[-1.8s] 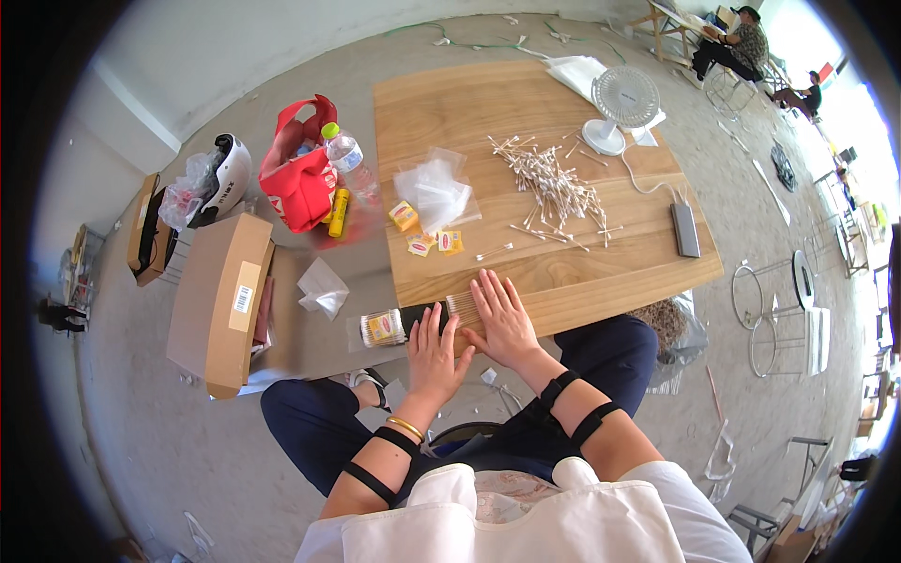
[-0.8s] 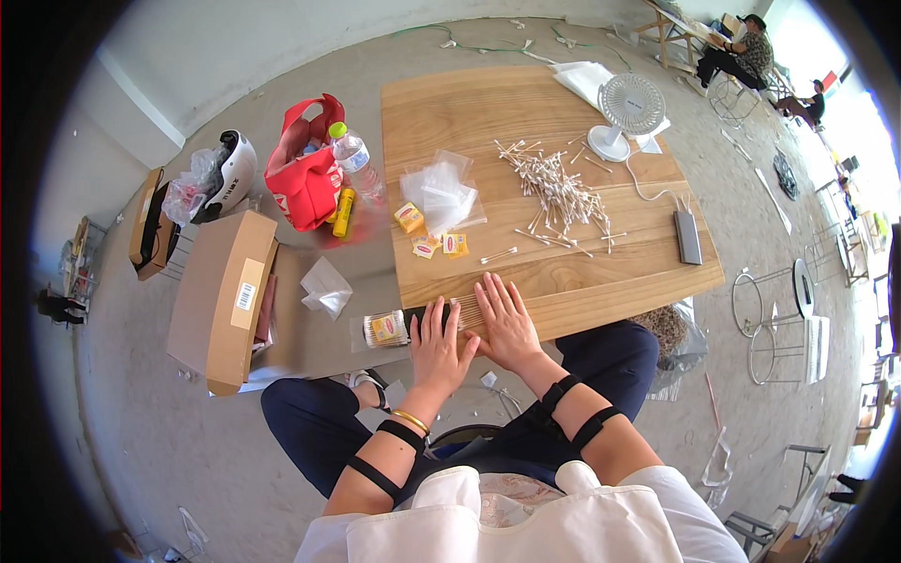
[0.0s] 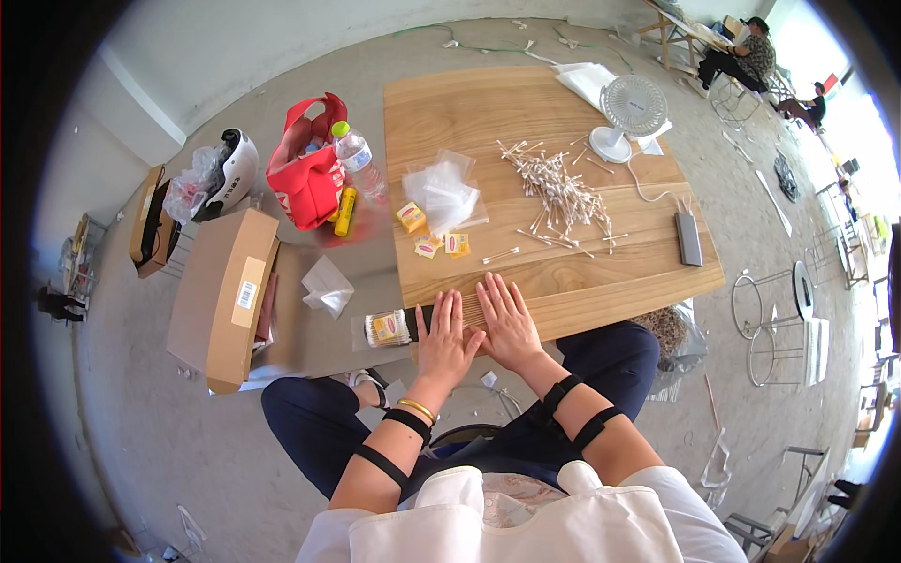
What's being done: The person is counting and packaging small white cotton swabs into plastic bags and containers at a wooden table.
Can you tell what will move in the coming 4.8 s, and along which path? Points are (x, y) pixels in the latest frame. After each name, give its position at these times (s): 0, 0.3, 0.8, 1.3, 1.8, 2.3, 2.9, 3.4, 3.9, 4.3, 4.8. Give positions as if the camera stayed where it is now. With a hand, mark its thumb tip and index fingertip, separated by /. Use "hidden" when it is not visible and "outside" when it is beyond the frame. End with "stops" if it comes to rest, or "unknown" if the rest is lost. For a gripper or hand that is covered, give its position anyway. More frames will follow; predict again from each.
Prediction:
left hand: (483, 333)/(454, 293) (475, 335)/(443, 298) (480, 330)/(445, 291) (472, 337)/(439, 296) (463, 363)/(455, 324) (470, 362)/(463, 319) (476, 360)/(462, 317) unknown
right hand: (471, 331)/(482, 283) (474, 327)/(481, 283) (476, 326)/(480, 283) (468, 332)/(482, 282) (484, 350)/(476, 322) (479, 344)/(475, 319) (477, 336)/(473, 314) (477, 331)/(474, 310) (477, 322)/(474, 301) (479, 316)/(477, 296) (476, 336)/(488, 286)

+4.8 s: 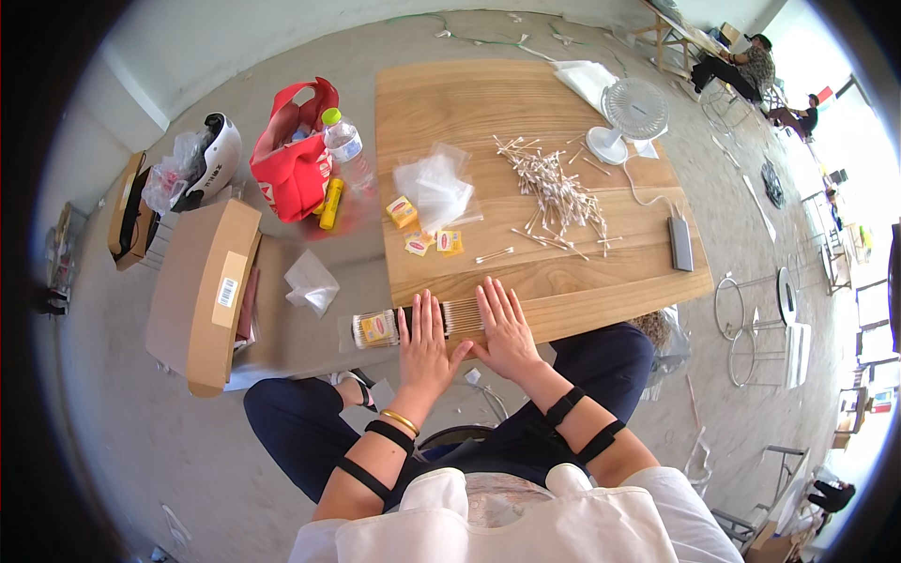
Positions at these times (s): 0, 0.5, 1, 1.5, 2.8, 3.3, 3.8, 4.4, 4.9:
clear bag of cotton swabs with yellow label: (373, 329) (373, 329) (376, 327) (379, 328) (363, 329) (376, 321) (328, 326) (356, 353) (391, 400)
neat row of cotton swabs: (463, 317) (458, 315) (411, 323) (394, 327) hidden hidden hidden hidden hidden
flat black strip: (403, 322) (403, 322) (403, 322) (423, 320) stops
left hand: (474, 343)/(434, 299) (474, 341)/(439, 292) (353, 304)/(357, 320) (348, 301)/(363, 312) (379, 315)/(376, 313) (382, 313)/(381, 310) (339, 312)/(340, 306) (371, 359)/(358, 333) (410, 385)/(411, 363)
right hand: (467, 337)/(480, 286) (459, 335)/(473, 288) (416, 343)/(423, 297) (383, 352)/(401, 299) (381, 325)/(385, 313) (408, 339)/(395, 325) (356, 334)/(348, 318) (373, 353)/(376, 339) (415, 396)/(405, 381)

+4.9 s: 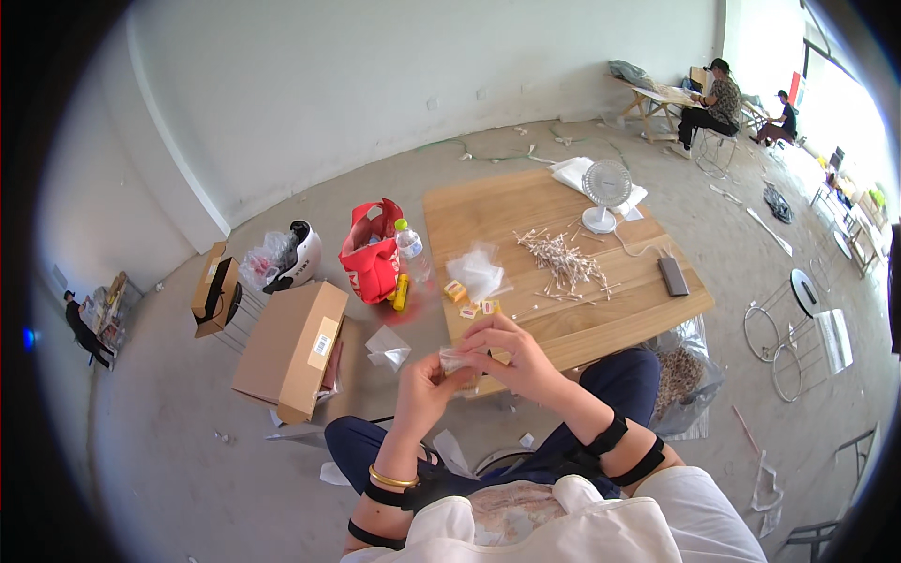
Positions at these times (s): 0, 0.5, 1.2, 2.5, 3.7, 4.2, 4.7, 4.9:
clear bag of cotton swabs with yellow label: (455, 362) (466, 367) (468, 364) (485, 363) (490, 374) (508, 337) (497, 233) (493, 231)
flat black strip: (480, 367) (480, 367) (480, 367) (480, 367) (457, 368) (457, 373) (453, 383) (458, 381)
left hand: (467, 370)/(467, 357) (479, 373)/(480, 361) (465, 361)/(464, 352) (472, 354)/(469, 358) (480, 360)/(473, 351) (470, 363)/(465, 357) (504, 369)/(501, 349) (508, 369)/(505, 348)
right hand: (470, 363)/(464, 352) (476, 375)/(459, 360) (483, 351)/(482, 338) (491, 351)/(498, 348) (495, 384)/(499, 375) (523, 337)/(519, 346) (507, 239)/(506, 244) (501, 250)/(510, 250)

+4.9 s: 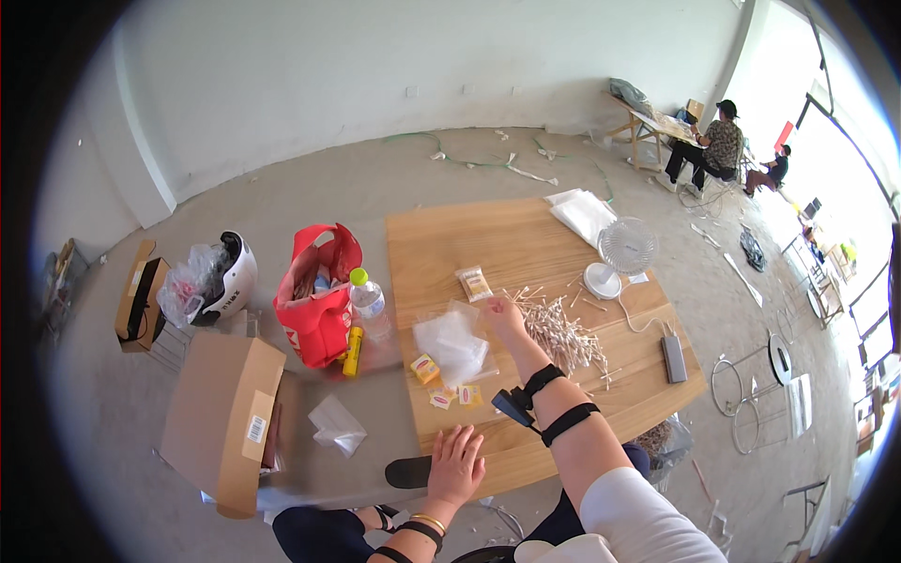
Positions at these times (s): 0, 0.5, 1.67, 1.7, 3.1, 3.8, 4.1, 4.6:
empty clear plastic bag: hidden (478, 306) (423, 472) (425, 474) (446, 489) (456, 510) (460, 522) (434, 517)
left hand: (479, 461)/(477, 438) (482, 460)/(480, 436) (448, 480)/(449, 481) (450, 482)/(451, 482) (459, 506)/(450, 499) (451, 509)/(439, 507) (477, 529)/(455, 497) (456, 532)/(432, 504)
right hand: (476, 305)/(484, 303) (480, 310)/(485, 315) (462, 476)/(455, 468) (462, 474)/(456, 466) (467, 486)/(472, 480) (462, 506)/(468, 496) (462, 505)/(468, 498) (443, 501)/(446, 498)

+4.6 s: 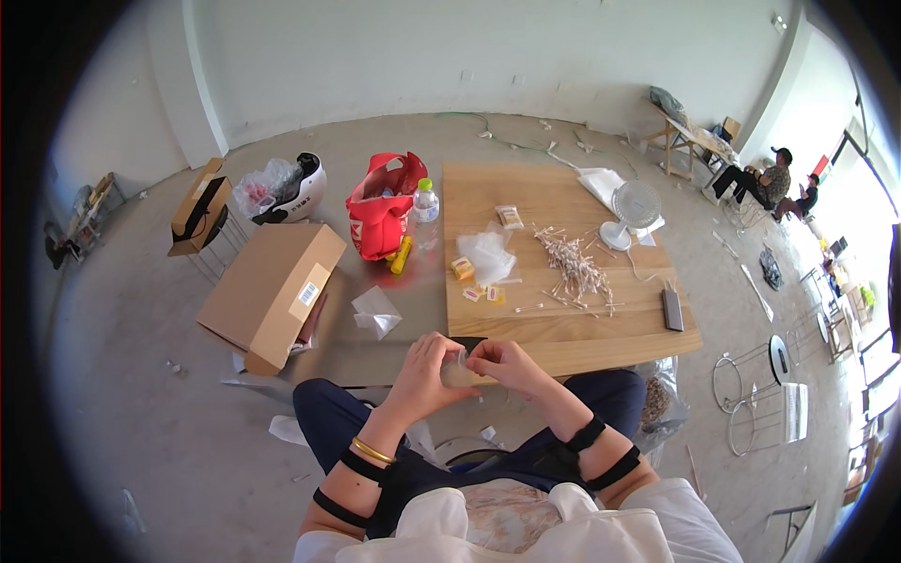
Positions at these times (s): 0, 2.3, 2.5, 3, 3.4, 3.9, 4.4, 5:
empty clear plastic bag: (456, 369) (426, 354) stops
small loose bunch of cotton swabs: hidden (559, 306) (522, 320) (519, 344) stops
left hand: (471, 392)/(458, 350) (510, 373)/(506, 335) (509, 383)/(505, 344) (509, 381)/(508, 341) (516, 379)/(514, 340) stops
right hand: (465, 363)/(467, 365) (560, 311)/(567, 304) (526, 322)/(530, 320) (533, 344)/(535, 336) (525, 340)/(525, 337) (577, 337)/(579, 334) (526, 313)/(534, 304) (555, 317)/(561, 315)

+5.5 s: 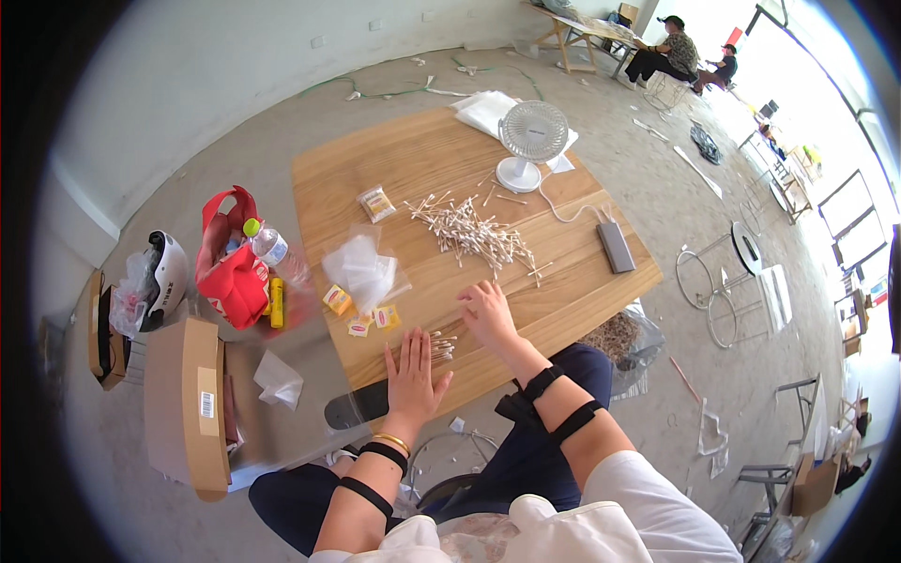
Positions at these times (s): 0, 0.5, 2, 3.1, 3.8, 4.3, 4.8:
small loose bunch of cotton swabs: (439, 345) (444, 359) (445, 354) (445, 357) (444, 357) (435, 363) (436, 358)
empty clear plastic bag: (393, 283) (393, 283) (393, 283) (408, 289) stops
right hand: (461, 311)/(460, 300) (454, 277)/(454, 252) (438, 308)/(437, 303) (428, 305)/(426, 299) (447, 334)/(442, 333) (437, 337)/(430, 326) (463, 329)/(460, 319)

